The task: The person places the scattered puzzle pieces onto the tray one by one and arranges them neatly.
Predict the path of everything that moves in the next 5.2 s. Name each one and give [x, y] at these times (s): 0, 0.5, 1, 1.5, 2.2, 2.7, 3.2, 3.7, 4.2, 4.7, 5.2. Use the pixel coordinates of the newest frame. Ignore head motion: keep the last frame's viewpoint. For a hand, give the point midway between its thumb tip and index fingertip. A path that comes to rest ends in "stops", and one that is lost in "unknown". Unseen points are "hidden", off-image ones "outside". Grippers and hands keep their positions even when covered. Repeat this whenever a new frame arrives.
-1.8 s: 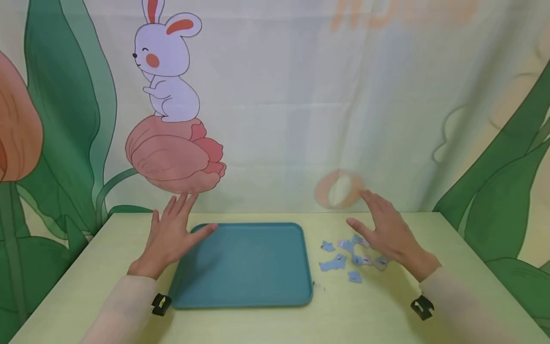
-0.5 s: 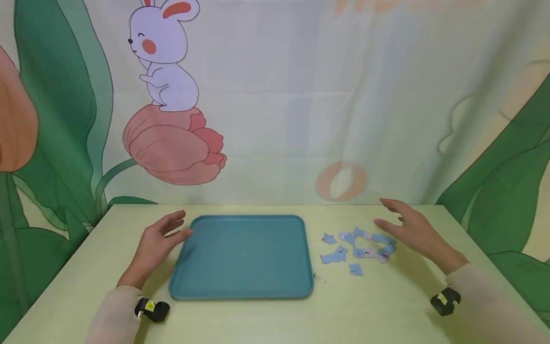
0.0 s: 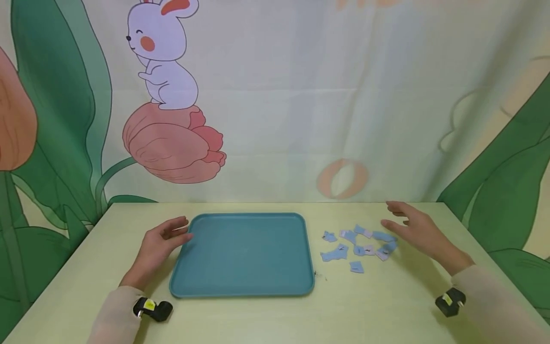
elongated light blue puzzle piece: [382, 236] [382, 236] [382, 236] [382, 236] [379, 235] [380, 232] [375, 221] [356, 215] [331, 212] [307, 210] [286, 207]
right hand: [375, 210] [375, 214] [373, 220] [375, 226] [374, 231] [376, 229] [370, 218] [352, 213] [328, 210] [305, 209] [285, 206]

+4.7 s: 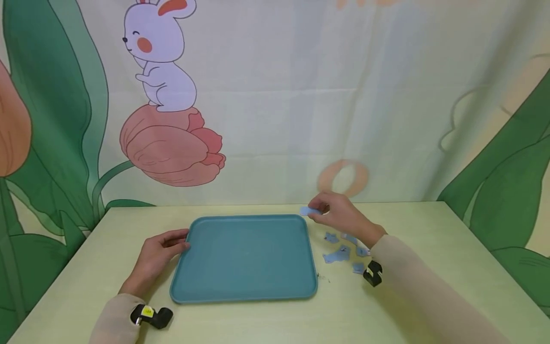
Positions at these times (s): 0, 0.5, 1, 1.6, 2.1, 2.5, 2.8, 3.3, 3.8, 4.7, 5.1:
elongated light blue puzzle piece: [308, 211] [286, 209] [265, 210] [241, 215] [223, 220] [219, 223] [215, 225] [209, 228] stops
right hand: [306, 210] [286, 208] [267, 209] [245, 213] [229, 216] [225, 219] [222, 221] [218, 223] [215, 223] [215, 223] [223, 218]

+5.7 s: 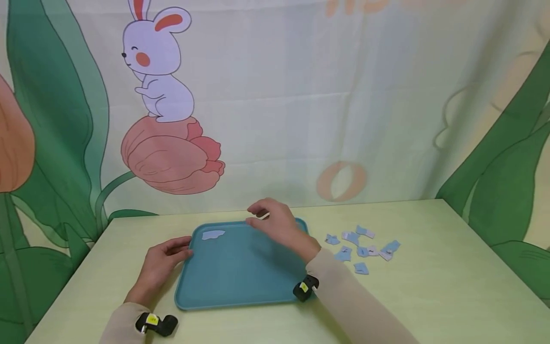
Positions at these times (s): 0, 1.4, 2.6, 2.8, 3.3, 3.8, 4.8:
right hand: [250, 213] [310, 213] [355, 216] [357, 220] [360, 226] stops

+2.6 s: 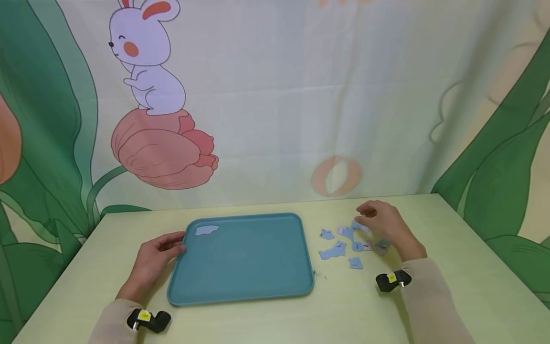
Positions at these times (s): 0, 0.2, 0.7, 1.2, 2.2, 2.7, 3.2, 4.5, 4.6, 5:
blue and pale pink puzzle piece: [358, 226] [358, 226] [358, 226] [358, 226] [358, 226] [359, 220] [355, 214] [294, 210] [285, 209] [263, 207]
right hand: [350, 211] [353, 215] [355, 221] [356, 224] [357, 224] [356, 218] [352, 213] [295, 208] [288, 208] [268, 207]

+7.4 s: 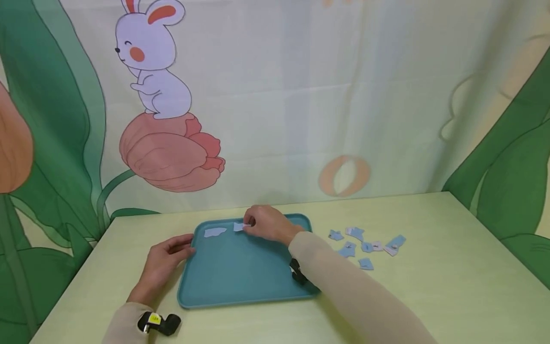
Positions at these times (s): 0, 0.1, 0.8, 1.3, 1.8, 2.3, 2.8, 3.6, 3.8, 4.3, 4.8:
right hand: [247, 223] [246, 223] [246, 222] [246, 223] [246, 223] [246, 221] [259, 216] [297, 211] [308, 210] [322, 210] [344, 210]

